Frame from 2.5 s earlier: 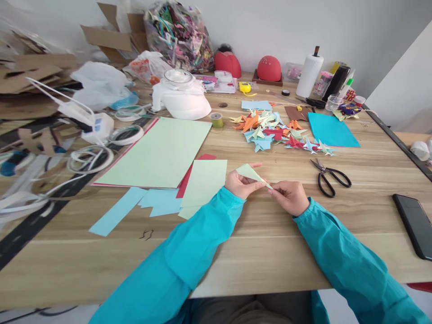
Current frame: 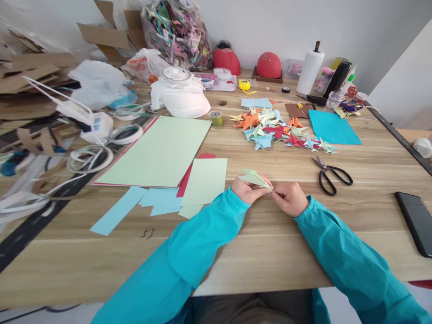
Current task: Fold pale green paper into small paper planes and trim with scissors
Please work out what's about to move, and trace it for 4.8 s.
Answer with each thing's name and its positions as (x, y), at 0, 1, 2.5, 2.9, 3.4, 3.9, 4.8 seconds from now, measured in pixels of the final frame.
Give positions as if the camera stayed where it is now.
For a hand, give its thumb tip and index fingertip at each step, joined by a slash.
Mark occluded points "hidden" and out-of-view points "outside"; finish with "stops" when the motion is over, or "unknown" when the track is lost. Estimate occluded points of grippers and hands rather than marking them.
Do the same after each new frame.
folded pale green paper: (255, 179) (250, 172) (256, 173) (258, 174) (259, 175) (260, 177) (259, 180)
left hand: (276, 190)/(272, 187) (273, 184)/(268, 183) (273, 187)/(271, 186) (270, 186)/(268, 182) (272, 187)/(271, 185) (274, 188)/(272, 186) (269, 182)/(266, 180)

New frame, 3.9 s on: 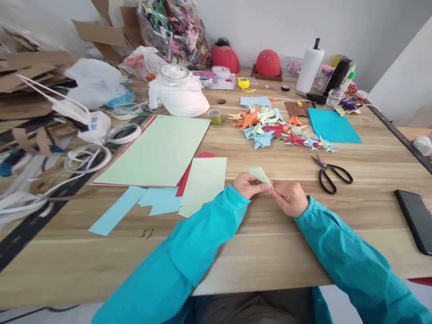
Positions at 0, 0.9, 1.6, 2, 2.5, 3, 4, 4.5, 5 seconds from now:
folded pale green paper: (260, 176) (259, 178) (260, 177) (266, 176) (268, 174) (266, 172) (273, 167) (275, 168) (277, 169)
left hand: (273, 186)/(272, 185) (269, 181)/(266, 179) (257, 165)/(259, 169) (262, 167)/(259, 169) (261, 166)/(257, 168) (260, 166)/(258, 166) (272, 180)/(270, 172) stops
right hand: (269, 190)/(282, 203) (267, 193)/(280, 204) (271, 184)/(272, 198) (282, 171)/(281, 184) (290, 165)/(286, 181) (284, 169)/(284, 160) (273, 180)/(271, 172) stops

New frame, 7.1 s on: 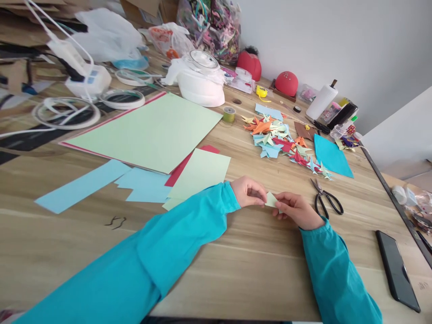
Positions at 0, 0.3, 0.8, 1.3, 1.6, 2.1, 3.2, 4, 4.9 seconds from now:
folded pale green paper: (272, 200) (277, 200) (278, 200) (279, 202) (272, 192) (278, 184) (278, 185) (278, 186) (282, 186)
left hand: (267, 207)/(267, 203) (270, 198)/(275, 189) (274, 197)/(275, 191) (275, 200)/(276, 194) (273, 190)/(268, 188) (276, 188)/(270, 186) (278, 190)/(272, 191) (279, 191)/(273, 191) (281, 193)/(274, 190)
right hand: (275, 204)/(271, 203) (274, 200)/(269, 202) (273, 197)/(269, 204) (271, 200)/(270, 207) (274, 197)/(275, 189) (275, 195)/(275, 189) (274, 195)/(275, 193) (278, 191)/(276, 189) (278, 193)/(278, 186)

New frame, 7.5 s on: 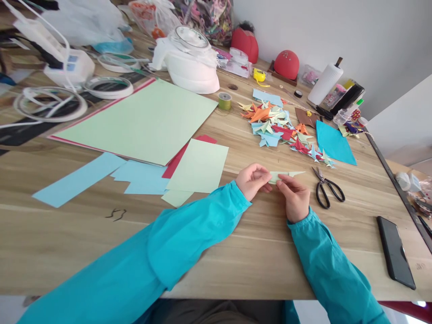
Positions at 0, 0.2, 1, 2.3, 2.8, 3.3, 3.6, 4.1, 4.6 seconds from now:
left hand: (276, 175)/(268, 173) (278, 180)/(267, 174) (280, 183)/(267, 173) (277, 183)/(272, 172) (276, 185)/(273, 174) (279, 185)/(272, 173) (278, 185)/(272, 173) (272, 187)/(276, 182) (269, 186)/(274, 185)

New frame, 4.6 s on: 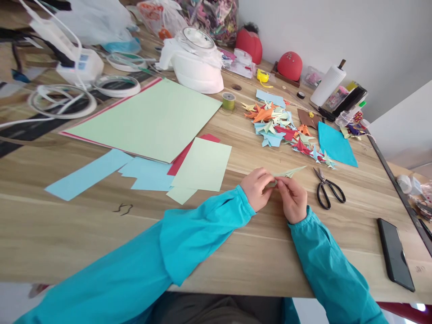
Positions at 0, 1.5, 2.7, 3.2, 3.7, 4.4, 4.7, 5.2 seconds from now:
folded pale green paper: (286, 174) (267, 166) (268, 168) (268, 169) (276, 175) (273, 175) (271, 175) (269, 172)
left hand: (271, 186)/(276, 185) (276, 181)/(278, 178) (276, 177)/(279, 178) (277, 178)/(280, 176) (276, 172)/(273, 161) (280, 178)/(276, 174) stops
right hand: (279, 184)/(274, 178) (280, 183)/(281, 177) (278, 182)/(279, 181) (280, 181)/(280, 180) (285, 179)/(285, 179) (280, 182)/(281, 182) stops

